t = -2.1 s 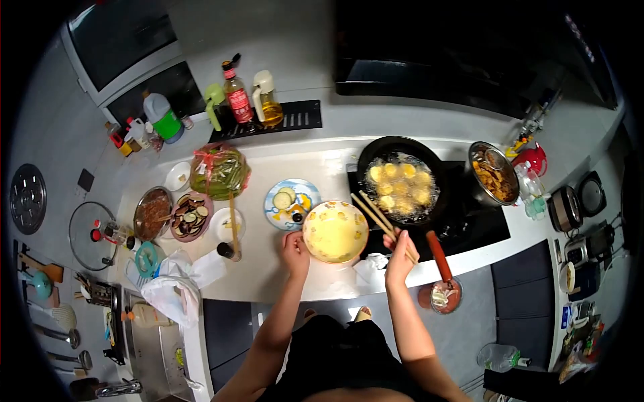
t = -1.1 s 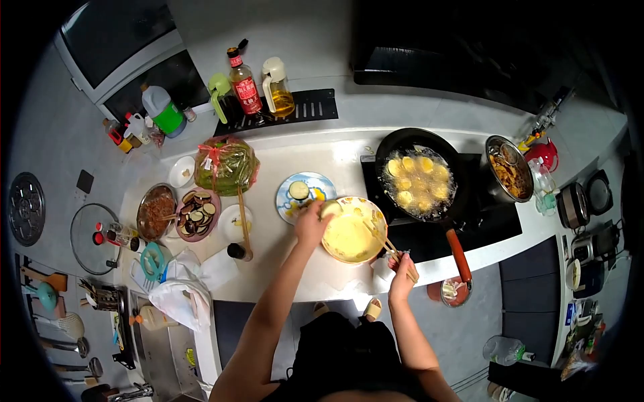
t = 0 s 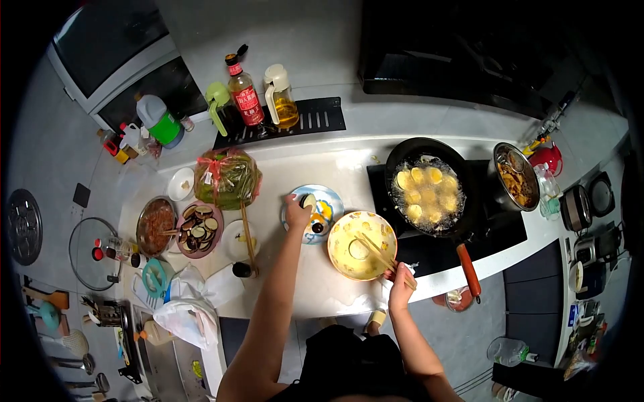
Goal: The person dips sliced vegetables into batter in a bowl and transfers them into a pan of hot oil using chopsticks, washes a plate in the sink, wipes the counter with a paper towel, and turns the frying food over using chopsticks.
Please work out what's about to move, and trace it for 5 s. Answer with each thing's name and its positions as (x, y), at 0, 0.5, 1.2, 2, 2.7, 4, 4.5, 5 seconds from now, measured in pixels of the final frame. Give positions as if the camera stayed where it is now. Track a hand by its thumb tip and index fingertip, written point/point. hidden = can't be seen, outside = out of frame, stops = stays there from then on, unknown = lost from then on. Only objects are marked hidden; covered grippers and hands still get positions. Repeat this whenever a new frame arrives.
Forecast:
batter-coated wooden chopsticks: (385, 259) (391, 270) (366, 262) (384, 255) (357, 267) (370, 255) (361, 261) (379, 263)
stuffed eggplant slice: (307, 201) (360, 240) (363, 245) (357, 243) (357, 244) (345, 246) (335, 253) (345, 254)
left hand: (311, 206)/(295, 195) (359, 242)/(352, 220) (329, 270)/(327, 259) (328, 272)/(327, 262) (318, 276)/(320, 267) stops
right hand: (403, 265)/(393, 263) (406, 269)/(399, 270) (364, 276)/(367, 270) (399, 257)/(391, 254) (352, 275)/(353, 269) (392, 259)/(383, 256) (389, 260)/(377, 261) (406, 258)/(390, 261)

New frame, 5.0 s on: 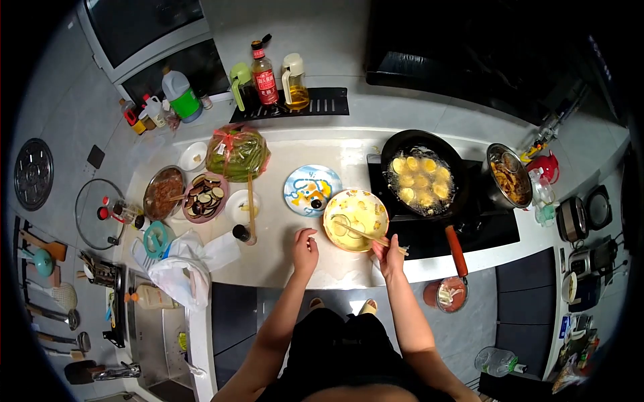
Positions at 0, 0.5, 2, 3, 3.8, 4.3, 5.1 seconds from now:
batter-coated wooden chopsticks: (370, 237) (378, 235) (364, 245) (380, 241) (380, 243) (390, 247) (427, 221)
stuffed eggplant slice: (355, 229) (355, 229) (361, 224) (354, 234) (346, 221) (356, 218) (389, 184)
stuffed eggplant slice: (339, 224) (343, 217) (356, 216) stops
left hand: (311, 240)/(314, 231) (315, 237)/(318, 230) (318, 241)/(323, 235) (323, 241)/(327, 235) (322, 241)/(325, 234) (332, 237)/(336, 231) (360, 213)/(365, 207)
right hand: (396, 234)/(381, 237) (404, 234)/(387, 235) (361, 252)/(364, 245) (397, 236)/(388, 241) (400, 240)/(385, 240) (413, 249)/(398, 247) (449, 226)/(435, 221)

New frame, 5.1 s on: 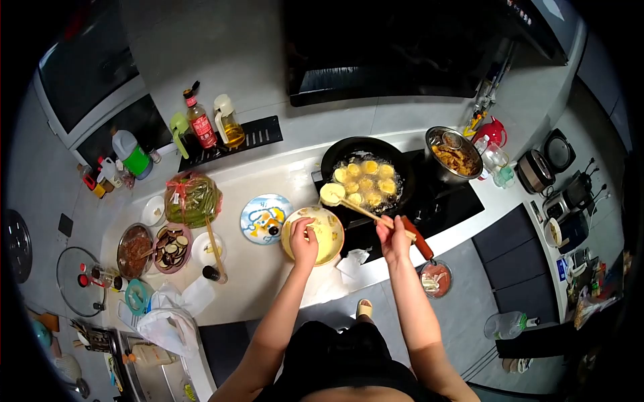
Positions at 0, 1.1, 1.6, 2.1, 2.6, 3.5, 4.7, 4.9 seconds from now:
batter-coated wooden chopsticks: (376, 218) (394, 151) (361, 220) (324, 253) (330, 240) (325, 242) (331, 241) (330, 236)
stuffed eggplant slice: (332, 194) (358, 156) stops
stuffed eggplant slice: (312, 232) (312, 232) (312, 232) (312, 235) (311, 228) (303, 240) stops
left hand: (309, 228)/(312, 221) (353, 188)/(354, 180) (308, 240)/(309, 232) (280, 272)/(282, 263) (278, 268)/(280, 260) (281, 266)/(283, 258) (280, 273)/(282, 265) (280, 272)/(282, 264)
right hand: (399, 216)/(384, 216) (402, 144)/(396, 150) (374, 213)/(365, 218) (323, 263)/(324, 256) (332, 243)/(331, 242) (335, 238)/(330, 239) (343, 229)/(337, 234) (343, 230)/(337, 236)

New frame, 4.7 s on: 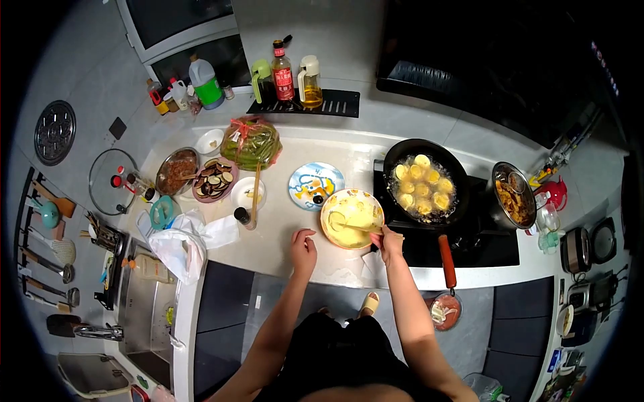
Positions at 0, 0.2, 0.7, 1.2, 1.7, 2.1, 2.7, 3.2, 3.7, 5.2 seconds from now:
batter-coated wooden chopsticks: (368, 230) (369, 225) (365, 237) (358, 237) (358, 239) (352, 248) (369, 241) (375, 236) (387, 238) (466, 217)
stuffed eggplant slice: (337, 220) (339, 221) (331, 225) (331, 225) (331, 225) (335, 233) (336, 231) (343, 224) (351, 213) (434, 210)
right hand: (384, 224)/(377, 226) (383, 224)/(376, 228) (381, 231)/(372, 233) (378, 235)/(369, 236) (378, 239)/(368, 239) (370, 241)/(359, 242) (387, 236)/(375, 239) (390, 228)/(378, 234) (409, 239)/(395, 239) (479, 209)/(469, 215)

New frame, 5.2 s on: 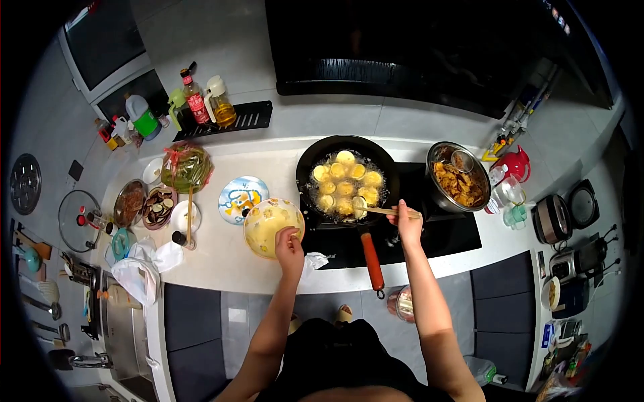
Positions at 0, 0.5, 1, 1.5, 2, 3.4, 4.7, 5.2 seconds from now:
batter-coated wooden chopsticks: (388, 211) (390, 209) (396, 213) (395, 212) (399, 198) (269, 237) (267, 248) (267, 248)
long wooden chopsticks: (190, 217) (190, 217) (190, 217) (190, 217) (190, 217) (190, 217) (202, 211) (229, 212)
left hand: (293, 237)/(297, 231) (295, 237)/(298, 231) (297, 237)/(300, 231) (298, 236)/(301, 230) (301, 235)/(304, 230) (244, 267)/(244, 259) (164, 246)/(164, 242) (230, 220)/(235, 220)
right hand: (402, 200)/(392, 208) (405, 197)/(396, 206) (416, 203)/(406, 210) (400, 202)/(399, 203) (402, 200)/(403, 198) (270, 253)/(267, 248) (202, 227)/(205, 230) (228, 240)/(227, 239)

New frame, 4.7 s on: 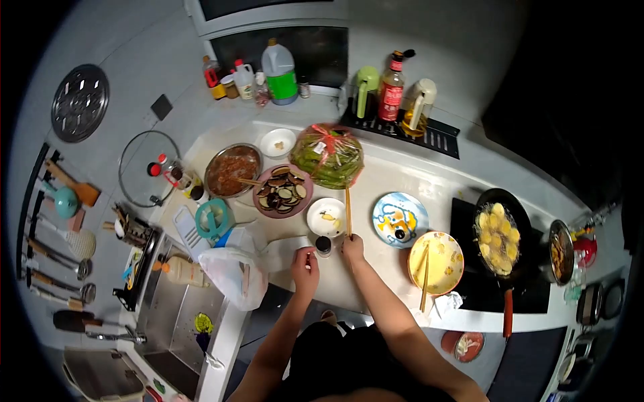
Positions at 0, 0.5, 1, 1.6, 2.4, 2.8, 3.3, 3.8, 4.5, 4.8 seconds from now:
long wooden chopsticks: (348, 216) (419, 241) (433, 247) (226, 294) (180, 308) (189, 304) (358, 352) (492, 333) (504, 310) (467, 291)
blue cartoon plate: (399, 219) (399, 220) (390, 202) (221, 296) (198, 317) (193, 319) stops
small dark eggplant end: (399, 233) (399, 233) (391, 218) (230, 311) (200, 324) (200, 324) (200, 324) hidden hidden hidden
crumpled white paper towel: (448, 303) (448, 303) (448, 303) (448, 303) (448, 303) (448, 303) (448, 303) (448, 303) (456, 306) (386, 275)
left hand: (311, 255)/(313, 250) (383, 238)/(386, 238) (373, 228)/(371, 224) (226, 331)/(225, 324) (198, 331)/(198, 330) (187, 316)/(190, 310) (363, 331)/(368, 332) (461, 315)/(463, 307) (449, 314)/(451, 313) (388, 286)/(387, 284)
right hand: (343, 235)/(343, 237) (404, 270)/(400, 267) (410, 277)/(406, 273) (247, 325)/(247, 323) (197, 328)/(198, 330) (206, 327)/(207, 331) (360, 365)/(370, 354) (492, 339)/(487, 329) (498, 319)/(496, 311) (465, 300)/(462, 292)

